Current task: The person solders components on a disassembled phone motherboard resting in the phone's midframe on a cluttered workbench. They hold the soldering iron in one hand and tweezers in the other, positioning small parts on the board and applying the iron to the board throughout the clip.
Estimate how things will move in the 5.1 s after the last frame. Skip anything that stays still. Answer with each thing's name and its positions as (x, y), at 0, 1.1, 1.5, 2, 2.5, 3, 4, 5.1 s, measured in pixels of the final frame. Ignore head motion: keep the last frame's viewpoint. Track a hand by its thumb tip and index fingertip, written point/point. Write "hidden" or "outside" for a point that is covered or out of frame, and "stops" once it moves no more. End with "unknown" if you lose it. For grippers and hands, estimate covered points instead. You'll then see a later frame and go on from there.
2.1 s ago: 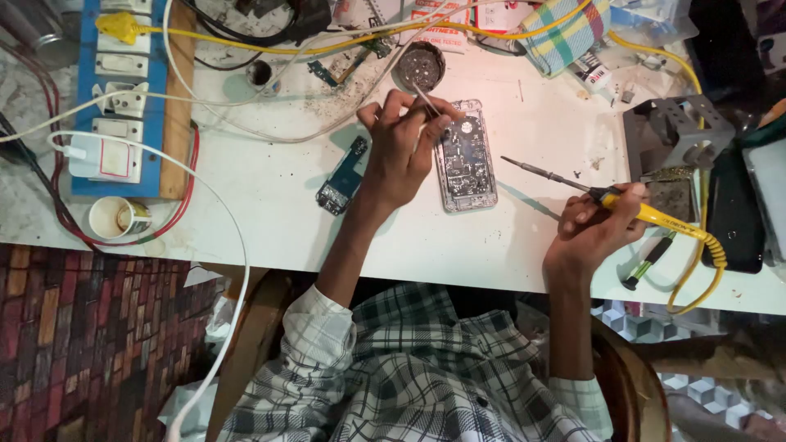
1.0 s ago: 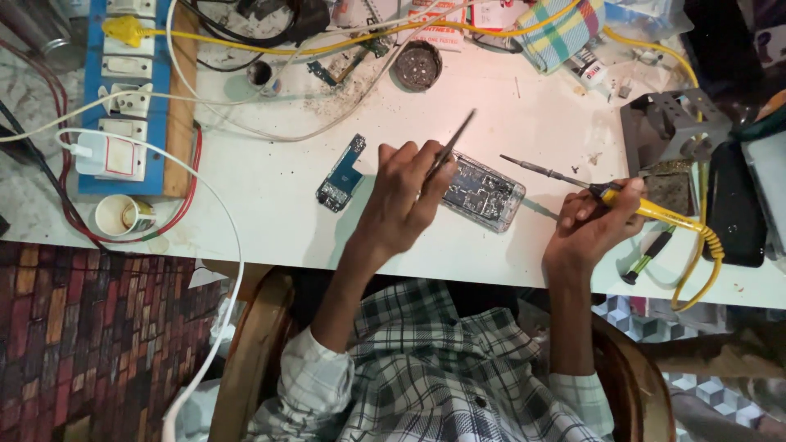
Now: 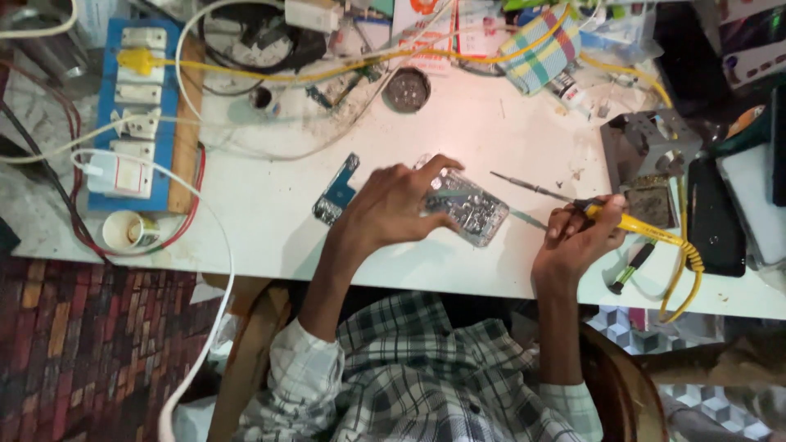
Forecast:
yellow soldering iron: (598, 212) (596, 212) (597, 213) (595, 212) (595, 211) (597, 211) (601, 210) (615, 218)
metal tweezers: (442, 194) (450, 189) (447, 187) (444, 145) (416, 109) (408, 177) (443, 169) (428, 194)
dark rounded circuit board: (462, 203) (464, 191) (464, 191) (457, 164) (435, 122) stops
blue L-shaped phone motherboard: (336, 193) (336, 193) (336, 193) (336, 193) (336, 193) (336, 193) (445, 184) (438, 199)
left hand: (451, 224)/(453, 166) (452, 209)/(441, 155) (453, 217)/(433, 164) (449, 190)/(434, 140) (436, 148)/(403, 93) (419, 192)/(388, 156) (433, 202)/(434, 170) (437, 217)/(400, 204)
right hand: (620, 200)/(598, 208) (619, 198)/(598, 210) (618, 202)/(597, 209) (619, 201)/(596, 211) (617, 199)/(596, 208) (621, 200)/(602, 206) (629, 202)/(605, 203) (645, 215)/(613, 219)

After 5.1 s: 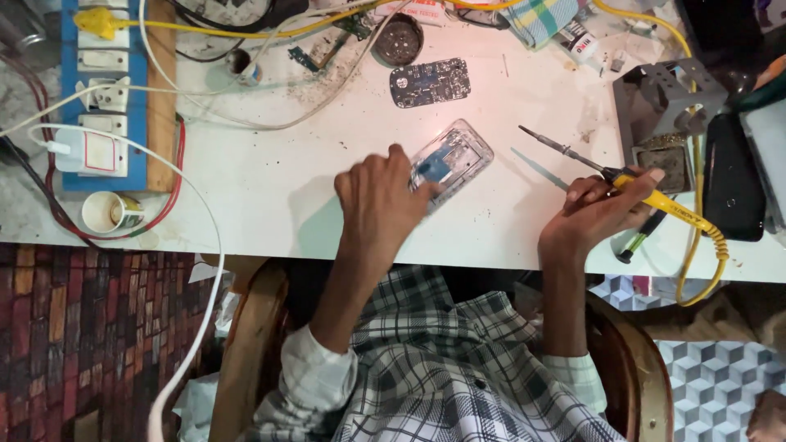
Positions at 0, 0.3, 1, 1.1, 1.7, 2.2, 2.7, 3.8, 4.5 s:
yellow soldering iron: (625, 183) (626, 180) (617, 178) (617, 177) (619, 175) (616, 180) (596, 176) (600, 178) (593, 186)
metal tweezers: (427, 163) (433, 182) (416, 100) (423, 102) (428, 112) (436, 115) (446, 131) (446, 141) (459, 145)
blue L-shaped phone motherboard: (437, 168) (437, 170) (452, 161) stops
left hand: (437, 188)/(398, 175) (459, 223)/(398, 179) (416, 107)/(447, 124) (422, 103)/(453, 111) (437, 111)/(451, 110) (447, 124)/(461, 120) (453, 139)/(465, 132) (449, 148)/(462, 130) (460, 153)/(469, 146)
right hand: (657, 179)/(623, 184) (662, 177)/(625, 183) (652, 174)/(614, 169) (651, 172)/(613, 167) (653, 170)/(619, 166) (654, 170)/(619, 173) (626, 158)/(602, 175) (630, 169)/(600, 171) (616, 169)/(589, 178)

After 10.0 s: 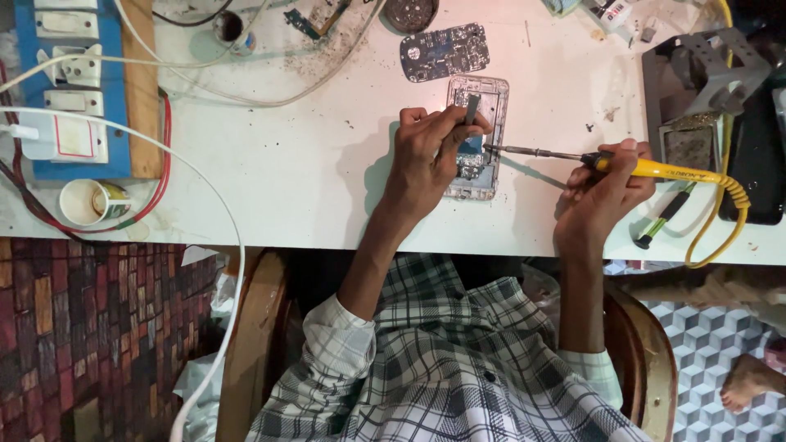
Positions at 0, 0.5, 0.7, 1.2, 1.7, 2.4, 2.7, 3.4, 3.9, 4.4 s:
metal tweezers: (470, 113) (471, 113) (469, 112) (467, 116) (468, 119) (464, 119) (467, 118) (469, 115) (442, 135) (448, 169)
left hand: (471, 126)/(481, 126) (470, 123)/(479, 120) (468, 126)/(480, 124) (468, 127)/(479, 128) (467, 128)/(477, 129) (464, 129)/(475, 132) (468, 128)/(475, 127) (468, 128)/(476, 127) (458, 146)/(473, 136) (446, 167)/(464, 161)

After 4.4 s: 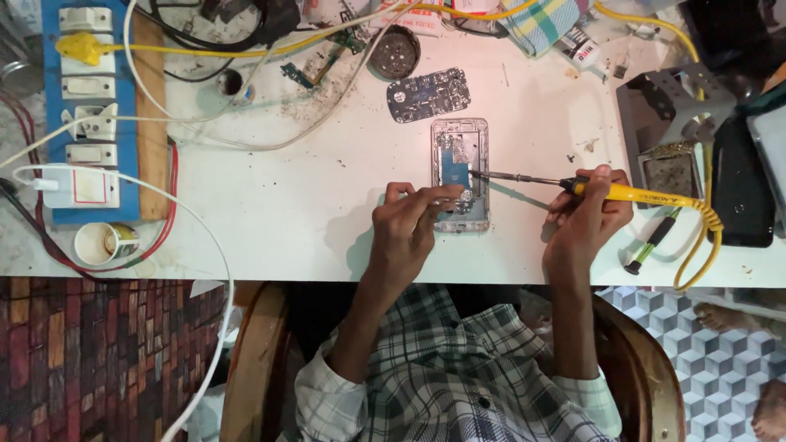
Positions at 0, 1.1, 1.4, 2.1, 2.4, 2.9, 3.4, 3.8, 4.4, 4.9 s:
metal tweezers: (440, 200) (437, 158) (435, 159) (420, 156) (420, 152) (411, 138) (410, 118) (420, 113) (422, 105) (426, 102)
left hand: (437, 199)/(454, 192) (444, 167)/(451, 166) (449, 167)/(454, 170) (435, 165)/(442, 160) (432, 167)/(446, 164) (437, 155)/(438, 143) (422, 134)/(429, 123) (428, 118)/(433, 113) (433, 116)/(443, 123) (432, 113)/(448, 111)

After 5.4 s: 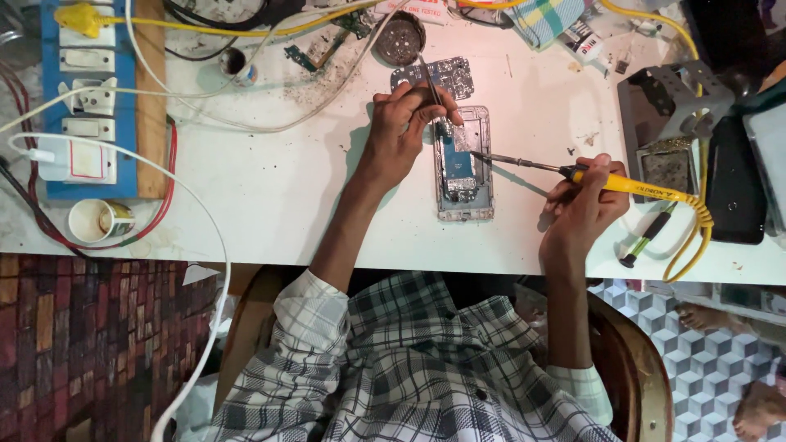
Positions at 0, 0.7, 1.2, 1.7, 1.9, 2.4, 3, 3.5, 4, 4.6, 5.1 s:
yellow soldering iron: (586, 178) (589, 178) (588, 179) (588, 177) (588, 178) (593, 179) (591, 181) (592, 183) (587, 175) (596, 153) (605, 144)
metal tweezers: (432, 88) (433, 89) (439, 85) (444, 83) (451, 85) (439, 86) (426, 89) (431, 92) (431, 79) (423, 73) (437, 174)
dark rounded circuit board: (434, 81) (434, 81) (434, 81) (434, 81) (434, 81) (434, 81) (434, 81) (434, 81) (434, 76) (427, 65) (422, 74)
left hand: (445, 102)/(452, 108) (443, 98)/(453, 107) (448, 101)/(456, 110) (447, 104)/(459, 111) (455, 105)/(466, 110) (446, 102)/(461, 98) (437, 114)/(449, 117) (447, 116)/(452, 120) (444, 101)/(452, 104) (436, 78)/(440, 70) (448, 191)/(453, 188)
right hand: (608, 160)/(580, 173) (609, 162)/(583, 172) (610, 162)/(585, 172) (612, 162)/(584, 172) (611, 161)/(586, 170) (620, 162)/(593, 171) (614, 162)/(590, 173) (611, 163)/(589, 181) (606, 157)/(577, 167) (629, 137)/(593, 142) (638, 129)/(607, 135)

